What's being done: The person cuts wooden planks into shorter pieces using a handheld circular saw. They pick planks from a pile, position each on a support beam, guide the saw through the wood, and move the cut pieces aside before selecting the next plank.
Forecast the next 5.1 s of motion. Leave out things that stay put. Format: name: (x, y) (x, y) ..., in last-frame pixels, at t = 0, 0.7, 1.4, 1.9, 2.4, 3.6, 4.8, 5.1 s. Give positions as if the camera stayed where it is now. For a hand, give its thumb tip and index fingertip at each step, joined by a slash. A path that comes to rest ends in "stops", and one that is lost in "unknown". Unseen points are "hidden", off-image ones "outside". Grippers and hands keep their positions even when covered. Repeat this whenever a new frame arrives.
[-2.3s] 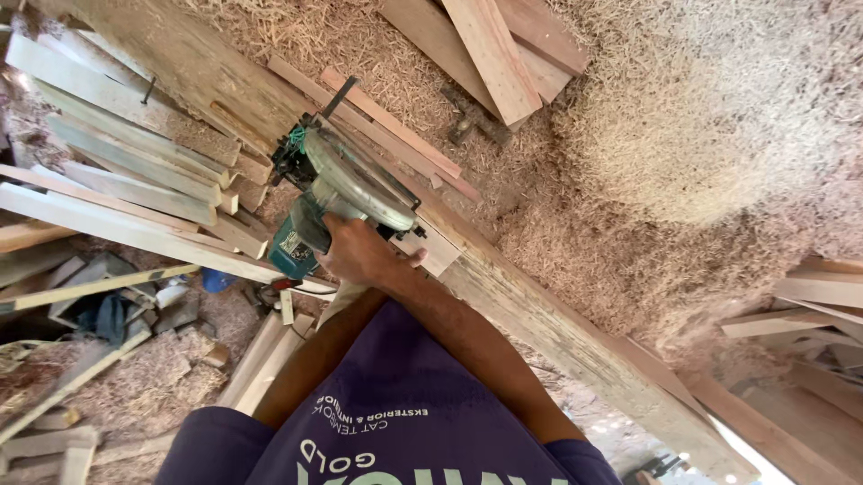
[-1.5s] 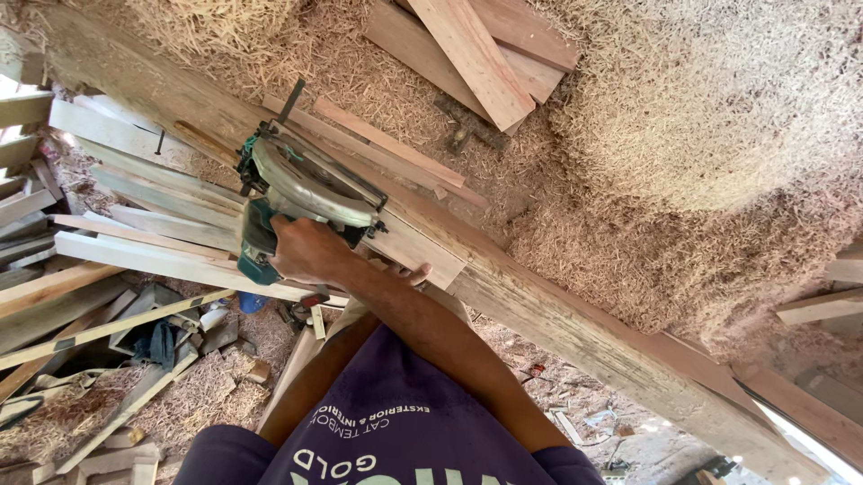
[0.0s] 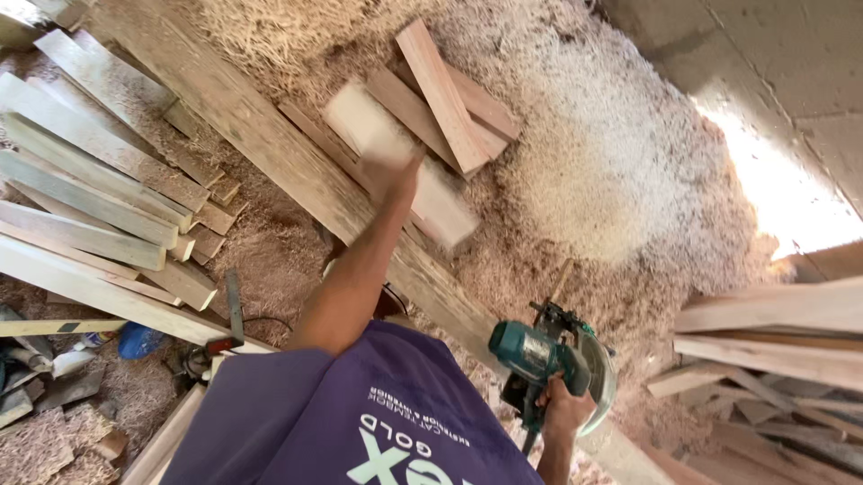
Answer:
teal circular saw: (556, 366) (463, 248) (457, 187) hidden hidden (531, 303) (462, 297) (446, 285)
short pale wooden plank: (401, 164) (486, 71) stops
long grey wooden plank: (86, 198) (86, 198) (86, 198) (104, 209) (76, 209) (312, 172) (351, 188) (338, 181)
left hand: (423, 145)/(363, 150) (260, 363)/(248, 377) (277, 314)/(278, 308) (212, 219)/(183, 241) (178, 238)/(193, 247) (383, 190)/(330, 214) (356, 149)/(289, 146) (358, 151)/(289, 146)
right hand: (552, 372)/(555, 371) (468, 266)/(469, 262) (462, 207)/(467, 196) unknown

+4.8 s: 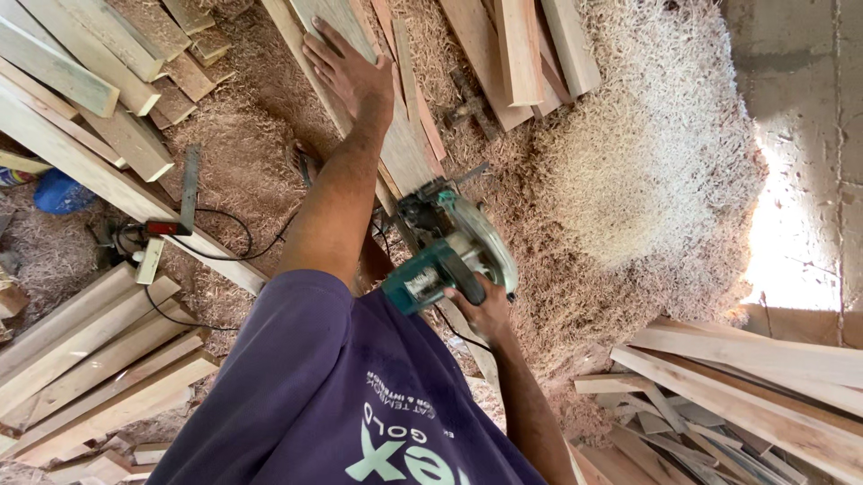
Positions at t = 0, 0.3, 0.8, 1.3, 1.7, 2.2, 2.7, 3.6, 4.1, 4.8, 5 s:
teal circular saw: (450, 256) (440, 239) (425, 216) (422, 228) (413, 216) (393, 186) (379, 153) (343, 84) (328, 60) (303, 12) outside
long grey wooden plank: (371, 94) (359, 81) (334, 48) (334, 58) (324, 47) (323, 41) (318, 33) (316, 28) (315, 23) (331, 54) (329, 49)
left hand: (385, 51)/(308, 15) (386, 54)/(308, 16) (377, 55)/(306, 21) outside outside outside outside outside outside outside outside
right hand: (447, 292)/(461, 294) (433, 275)/(448, 274) (413, 257)/(435, 253) (417, 274)/(428, 268) (407, 263)/(416, 258) (385, 233)/(395, 229) (366, 197)/(377, 192) (320, 135)/(334, 127) (306, 108)/(320, 100) (262, 49)/(281, 44) (250, 38)/(267, 29)

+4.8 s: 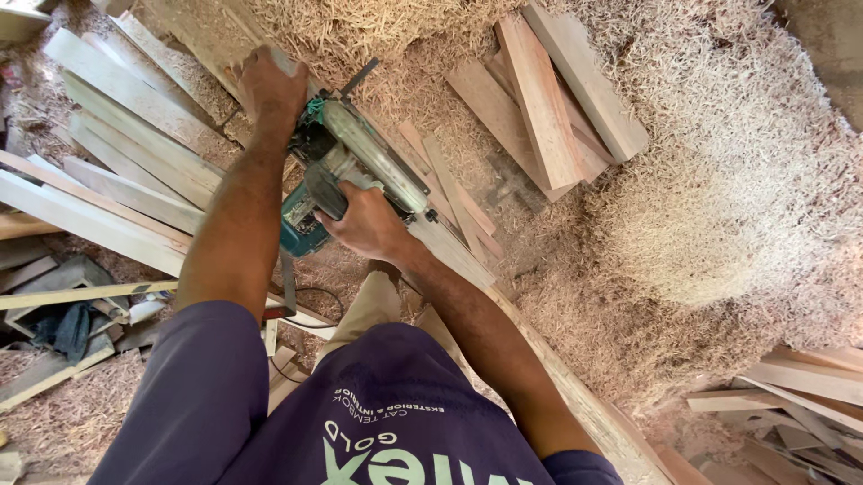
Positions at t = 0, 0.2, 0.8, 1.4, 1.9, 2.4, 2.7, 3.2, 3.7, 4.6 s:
teal circular saw: (348, 172) (339, 162) (333, 161) (404, 242) (383, 221) (373, 226) (370, 225) (362, 226) (341, 208) (333, 185)
long grey wooden plank: (378, 182) (375, 179) (389, 188) (448, 262) (435, 270) (441, 289) (441, 289) (434, 291) (427, 287) (418, 277)
left hand: (307, 57)/(264, 40) (294, 45)/(268, 53) (283, 53)/(281, 71) (358, 140)/(353, 168) (345, 139)/(337, 153) (251, 207)/(264, 206) (375, 307)/(357, 301) (430, 295)/(389, 294) (423, 295)/(383, 306) (429, 293)/(385, 304)
right hand: (322, 217)/(336, 201) (311, 210)/(323, 192) (310, 201)/(321, 172) (395, 288)/(403, 271) (364, 276)/(363, 253) (346, 278)/(347, 247) (344, 278)/(344, 251) (337, 278)/(336, 253) (311, 256)/(307, 235) (298, 235)/(288, 215)

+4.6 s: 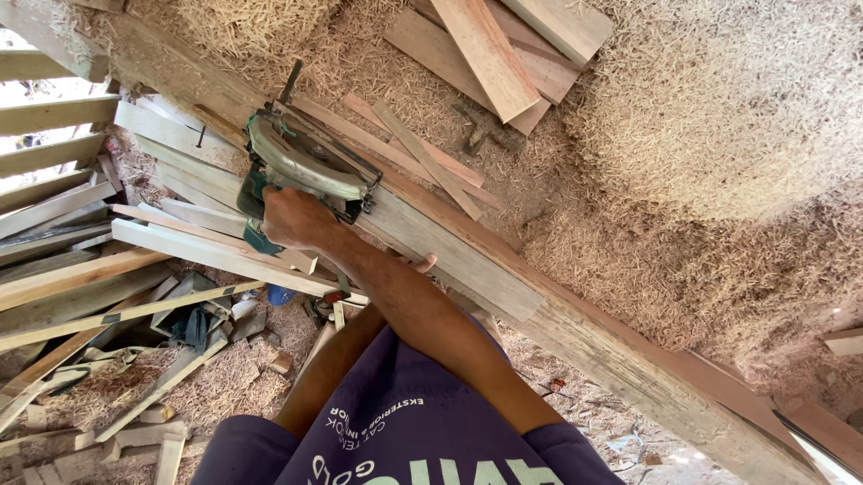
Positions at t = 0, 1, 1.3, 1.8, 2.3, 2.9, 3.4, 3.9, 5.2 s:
teal circular saw: (302, 172) (347, 203) (561, 271) (657, 363) (540, 247) (528, 183) (510, 186) (491, 189) (637, 310)
long grey wooden plank: (421, 242) (460, 235) (435, 208) (499, 76) (546, 15) stops
pinkish wooden plank: (205, 218) (205, 218) (205, 218) (205, 218) (205, 218) (205, 218) (210, 228) (153, 254) (388, 193)
left hand: (439, 256)/(411, 274) (452, 257)/(417, 258) (457, 224)/(404, 223) (480, 68)/(454, 96) (386, 297)/(376, 305) (360, 255)/(360, 266) (294, 203)/(277, 233) (239, 246)/(253, 239) (443, 191)/(447, 198)
right hand: (279, 223)/(271, 207) (364, 264)/(360, 219) (546, 310)/(563, 283) (661, 375)/(665, 371) (553, 267)/(553, 260) (530, 208)/(537, 204) unknown

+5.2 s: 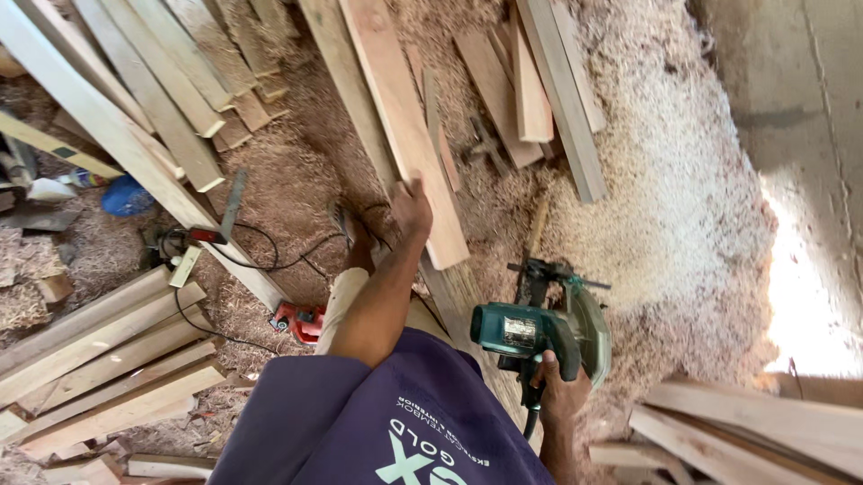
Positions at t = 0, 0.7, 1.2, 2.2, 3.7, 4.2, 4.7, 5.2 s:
teal circular saw: (542, 327) (470, 317) (459, 300) (433, 243) (406, 199) (390, 163) (378, 131) (367, 100)
pinkish wooden plank: (402, 128) (406, 139) (408, 144) (383, 92) (365, 67) (363, 70) (366, 72) (372, 76)
left hand: (416, 174)/(408, 187) (428, 122)/(378, 71) (422, 117)/(371, 68) (413, 126)/(364, 76) (365, 13)/outside (359, 6)/outside stops
right hand: (548, 351)/(545, 354) (474, 362)/(478, 356) (451, 334)/(464, 342) (416, 280)/(433, 273) (386, 237)/(400, 232) (368, 198)/(384, 190) (347, 168)/(362, 162) (336, 136)/(350, 133)

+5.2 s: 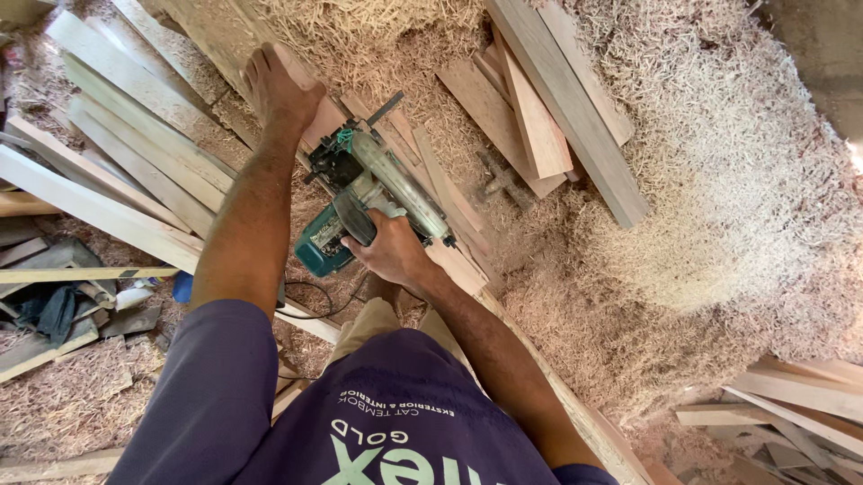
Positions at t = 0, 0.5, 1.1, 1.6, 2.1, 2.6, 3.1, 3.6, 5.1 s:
teal circular saw: (369, 193) (343, 168) (326, 138) (313, 126) (356, 192) (341, 180) (330, 181) (316, 174) (372, 194)
pinkish wooden plank: (367, 168) (373, 171) (373, 178) (371, 185) (418, 243) (416, 252) (419, 261) (415, 253) (455, 265)
left hand: (329, 83)/(261, 32) (288, 51)/(268, 36) (272, 36)/(273, 41) (283, 43)/(278, 41) (330, 103)/(327, 112) (292, 112)/(282, 102) (399, 304)/(399, 308) (407, 305)/(399, 306) (358, 270)/(325, 264)
right hand: (349, 243)/(362, 229) (321, 216)/(336, 196) (284, 180)/(307, 169) (261, 168)/(280, 147) (341, 240)/(347, 208) (317, 227)/(319, 198) (302, 222)/(304, 205) (282, 217)/(277, 199) (375, 256)/(381, 209)

